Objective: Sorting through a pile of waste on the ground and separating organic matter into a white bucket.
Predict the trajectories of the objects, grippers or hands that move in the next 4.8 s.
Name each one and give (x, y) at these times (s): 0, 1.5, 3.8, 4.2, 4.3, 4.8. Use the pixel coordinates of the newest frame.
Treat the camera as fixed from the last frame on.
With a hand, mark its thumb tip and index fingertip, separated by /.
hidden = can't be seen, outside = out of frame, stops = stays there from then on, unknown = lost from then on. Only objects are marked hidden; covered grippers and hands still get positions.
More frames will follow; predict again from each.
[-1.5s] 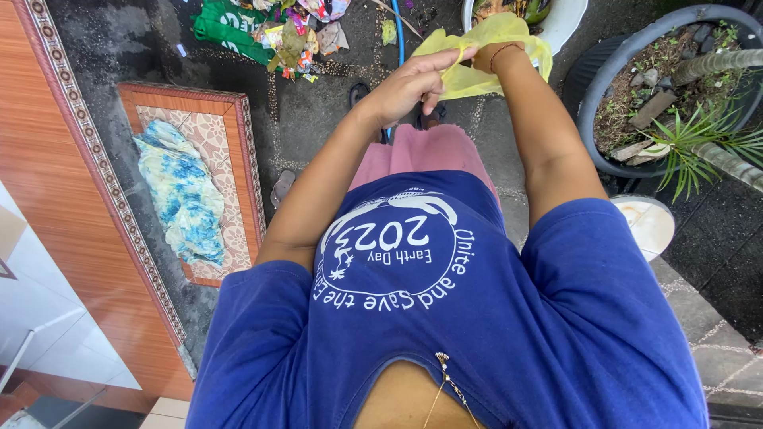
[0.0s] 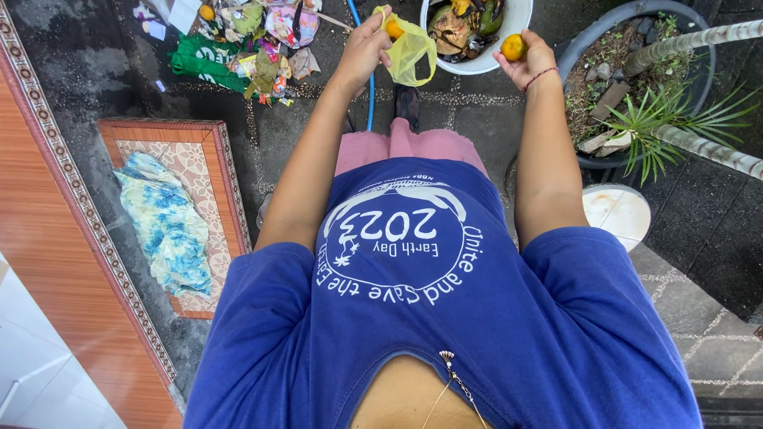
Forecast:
yellow plastic bag: (410, 52) (394, 66) (369, 57) (368, 70) (367, 70) (352, 67)
small orange fruit: (513, 48) (469, 51) stops
small orange fruit: (393, 27) hidden hidden (367, 58) (363, 65) hidden
left hand: (386, 39)/(390, 4) (341, 56)/(363, 29) (336, 37)/(343, 35) (347, 42)/(358, 44) (346, 43)/(360, 42) (324, 47)/(343, 59)
right hand: (527, 25)/(516, 28) (384, 55)/(391, 43) unknown

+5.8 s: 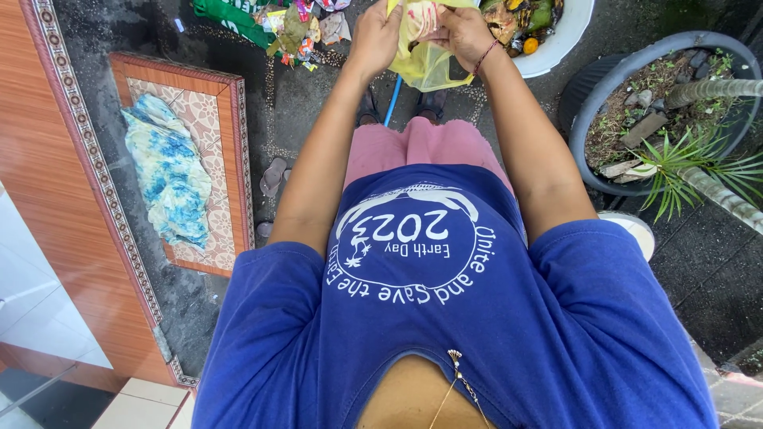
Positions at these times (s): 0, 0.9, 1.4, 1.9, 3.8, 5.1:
yellow plastic bag: (423, 60) (439, 62) (422, 41) (416, 46) (432, 52) (451, 60)
small orange fruit: hidden hidden hidden (405, 25) (412, 39) (456, 70)
white and red wrapper: (421, 20) (445, 51) (510, 17) hidden hidden hidden
left hand: (400, 2)/(401, 2) (417, 17)/(421, 19) (388, 11)/(397, 15) (382, 14)/(395, 24) (389, 15)/(406, 24) (399, 45)/(394, 31)
right hand: (437, 7)/(423, 8) (451, 47)/(446, 36) (513, 19)/(515, 6) (447, 31)/(439, 31) (450, 36)/(443, 34) (463, 76)/(452, 68)

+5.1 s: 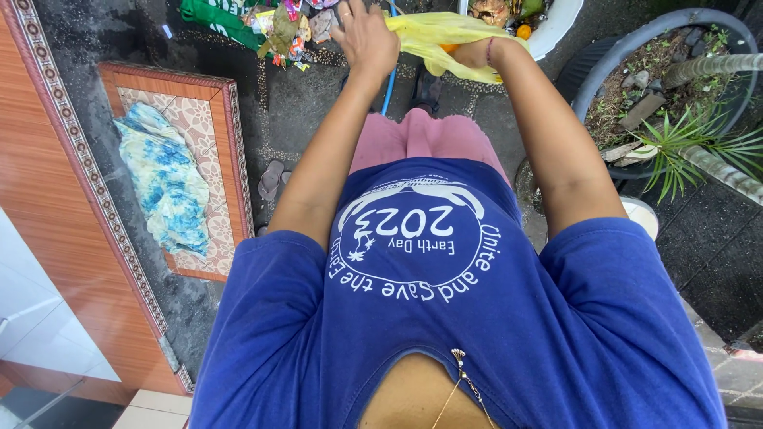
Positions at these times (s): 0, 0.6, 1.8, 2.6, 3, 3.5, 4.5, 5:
yellow plastic bag: (441, 38) (449, 32) (478, 44) (478, 49) (477, 48) (460, 27) hidden hidden
small orange fruit: (448, 49) (443, 55) hidden hidden hidden hidden (519, 10) (519, 10)
small dark food scrap: hidden hidden (470, 46) (504, 57) (529, 58) hidden hidden hidden
left hand: (385, 25)/(379, 11) (412, 28)/(417, 12) (433, 33)/(463, 29) (465, 37)/(494, 39) (444, 28)/(474, 27) (430, 9)/(460, 3) outside (335, 2)/outside
right hand: (456, 55)/(444, 48) (447, 74)/(439, 49) unknown

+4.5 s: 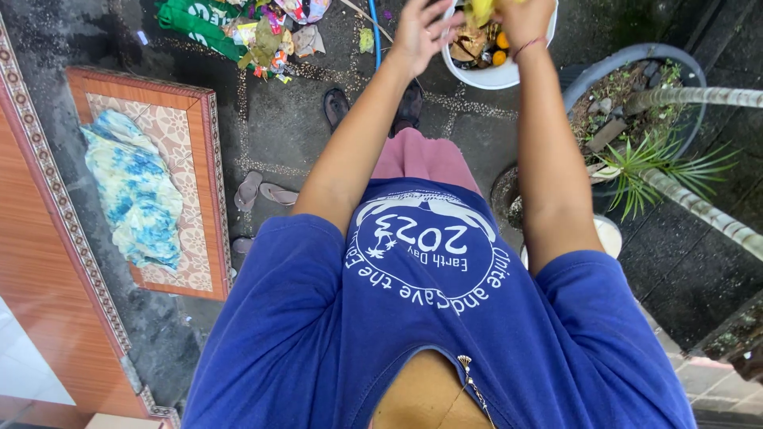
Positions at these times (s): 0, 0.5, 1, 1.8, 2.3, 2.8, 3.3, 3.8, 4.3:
crumpled beige paper: (308, 40) (308, 40) (308, 40) (308, 40) (308, 40) (308, 40) (308, 40) (308, 52) (272, 1)
left hand: outside outside outside (237, 93)/(246, 75) (222, 93)/(237, 85) (235, 71)/(249, 61) (260, 60)/(272, 56) (206, 17)/(217, 12) unknown

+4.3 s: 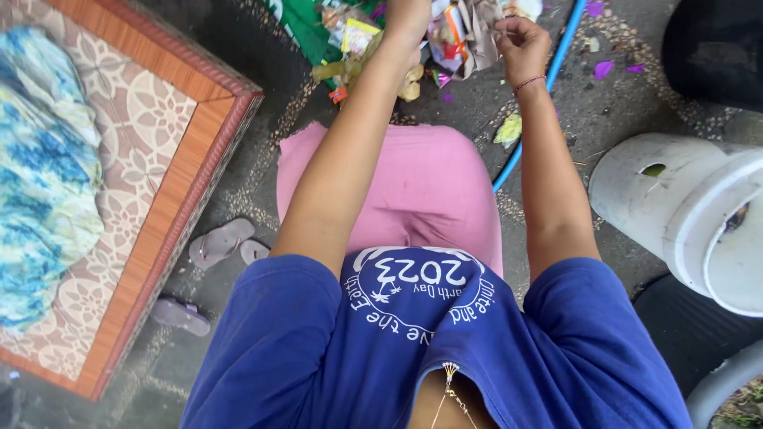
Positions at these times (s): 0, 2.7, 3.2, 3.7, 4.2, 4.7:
crumpled beige paper: (479, 33) outside stops

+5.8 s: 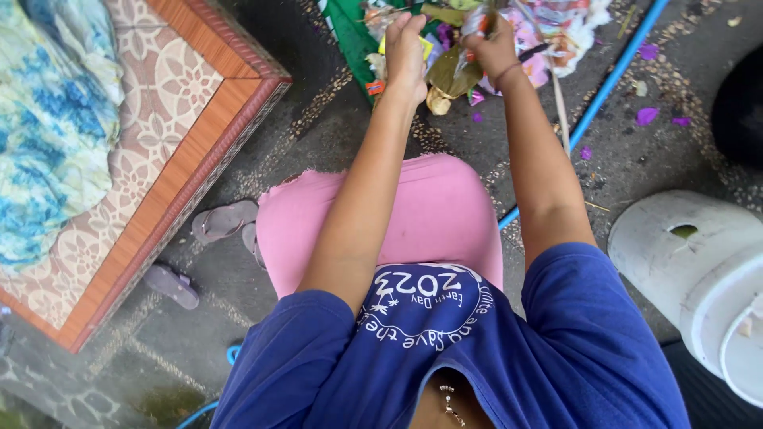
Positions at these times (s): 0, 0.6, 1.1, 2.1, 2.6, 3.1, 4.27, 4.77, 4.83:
olive green banana leaf piece: (455, 72) (665, 123) outside outside stops
crushed clear plastic cup: (477, 24) (660, 83) (705, 83) (703, 110) (685, 105) (702, 79) hidden hidden hidden
orange and white label: (486, 24) (677, 88) (715, 82) (716, 106) (708, 108) outside hidden hidden hidden
left hand: (420, 17)/(412, 8) (624, 113)/(623, 80) (673, 97)/(682, 85) (682, 107)/(692, 86) (670, 100)/(671, 96) (667, 87)/(665, 78) outside unknown
right hand: (463, 42)/(467, 19) (663, 89)/(674, 67) outside (724, 127)/(738, 126) (695, 115)/(705, 109) (754, 134)/(758, 136) unknown

